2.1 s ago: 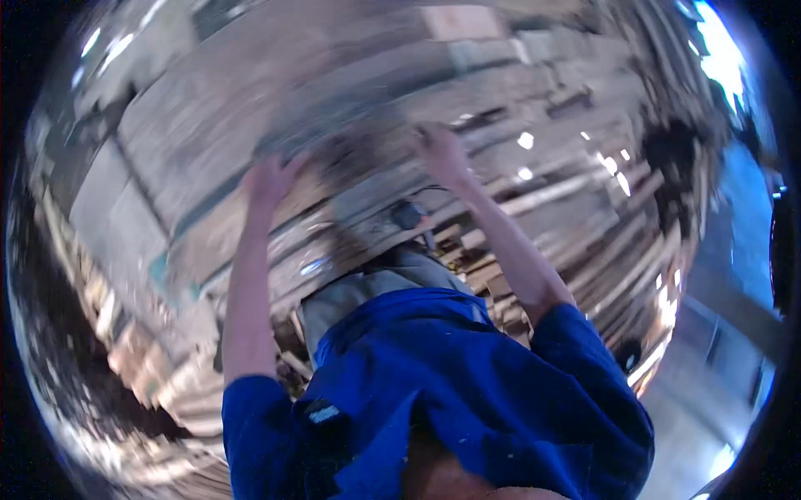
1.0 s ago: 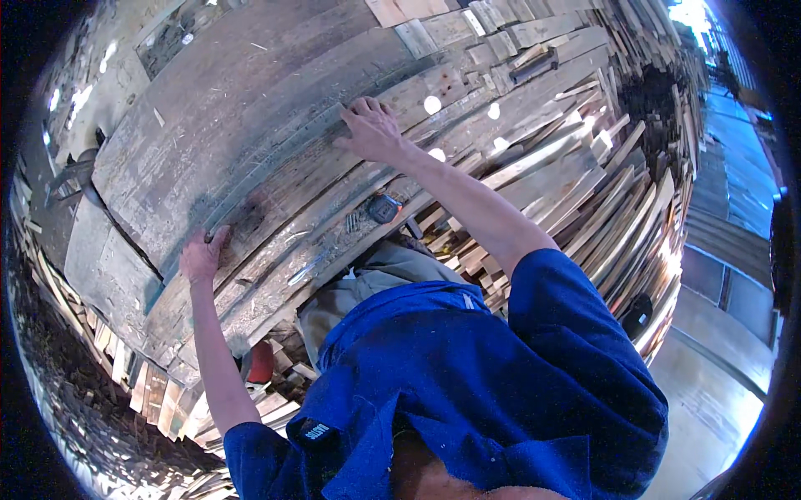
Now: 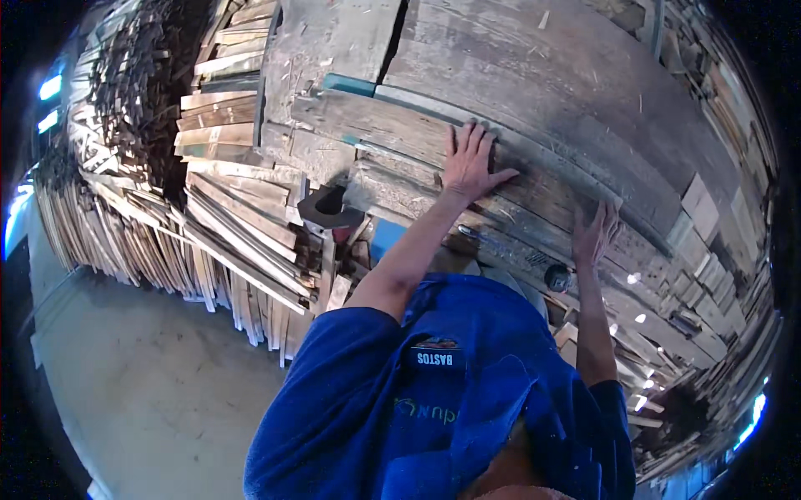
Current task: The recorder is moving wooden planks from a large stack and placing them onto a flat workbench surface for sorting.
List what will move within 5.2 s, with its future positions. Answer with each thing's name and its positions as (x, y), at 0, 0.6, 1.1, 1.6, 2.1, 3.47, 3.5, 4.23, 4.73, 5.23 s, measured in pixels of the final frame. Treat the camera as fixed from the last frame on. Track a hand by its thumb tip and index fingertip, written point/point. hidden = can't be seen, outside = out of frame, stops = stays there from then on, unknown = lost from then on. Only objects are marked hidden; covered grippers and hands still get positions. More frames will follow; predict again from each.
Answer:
weathered grey-brown plank: (501, 160) (501, 166) (504, 161) (509, 164) (514, 172) (496, 169) (500, 173) (508, 185) (503, 165) (488, 218)
short wooden offcut: hidden hidden hidden (337, 131) (337, 131) (294, 149) (305, 162) hidden hidden hidden
left hand: (514, 174)/(491, 132) (519, 174)/(498, 123) (522, 174)/(503, 119) (526, 175)/(511, 125) (525, 177)/(509, 124) (264, 147)/(270, 143) (264, 159)/(271, 156) (462, 225)/(469, 192) (344, 293)/(349, 294) (352, 299)/(353, 298)
right hand: (582, 210)/(606, 198) (583, 204)/(609, 200) (587, 202)/(615, 200) (591, 201)/(622, 199) (594, 201)/(620, 198) (572, 203)/(593, 199) (570, 204)/(590, 199) (566, 209)/(588, 202) (589, 213)/(604, 198) (556, 308)/(563, 304)

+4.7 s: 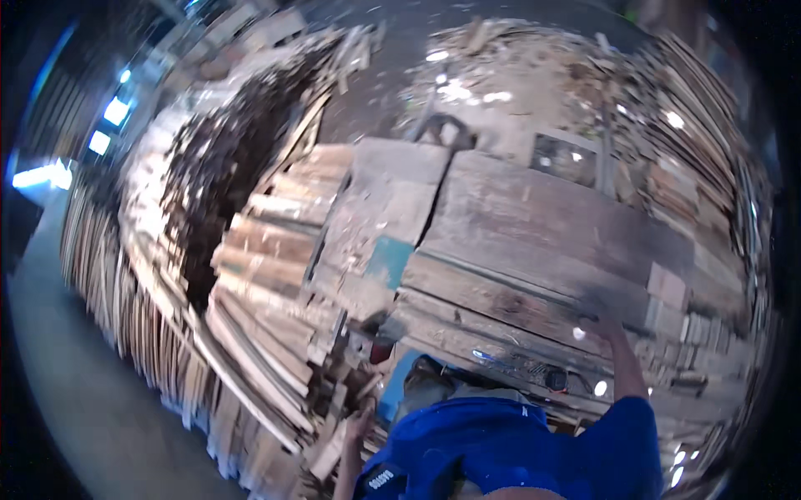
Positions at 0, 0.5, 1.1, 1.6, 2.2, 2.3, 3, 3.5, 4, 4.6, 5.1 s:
weathered grey-brown plank: (507, 304) (497, 348) (265, 179) hidden hidden hidden hidden hidden hidden hidden hidden
orange-brown grained plank: hidden (269, 246) (269, 246) (269, 246) (269, 246) (269, 246) (292, 258) (274, 273) (239, 298) (336, 257) (552, 312)
left hand: (370, 409)/(373, 414) (372, 422)/(372, 423) (348, 422)/(354, 427) (338, 421)/(340, 422) (330, 291)/(335, 296) (325, 281)/(327, 287) (322, 248)/(303, 259) (307, 280)/(308, 280) (254, 332)/(265, 328) (422, 276)/(437, 284) (544, 301)/(543, 292)
right hand: (578, 322)/(589, 310) (564, 406)/(571, 404) (272, 96)/(296, 86) (355, 335)/(362, 322) (363, 323)/(367, 320) (364, 326)/(368, 322) (359, 329)/(372, 328) (364, 326)/(370, 325) (359, 324)/(367, 324) (362, 304)/(379, 290) (576, 321)/(565, 322)

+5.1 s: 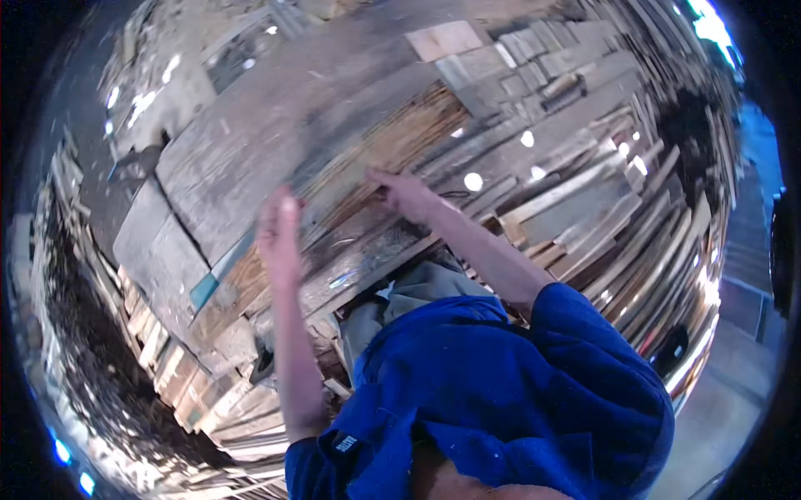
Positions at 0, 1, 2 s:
orange-brown grained plank: (332, 194) (339, 197) (310, 212)
left hand: (303, 205)/(301, 193) (303, 212)/(279, 220) (330, 205)/(297, 195)
right hand: (370, 169)/(366, 177) (387, 168)/(386, 130) (400, 148)/(407, 124)

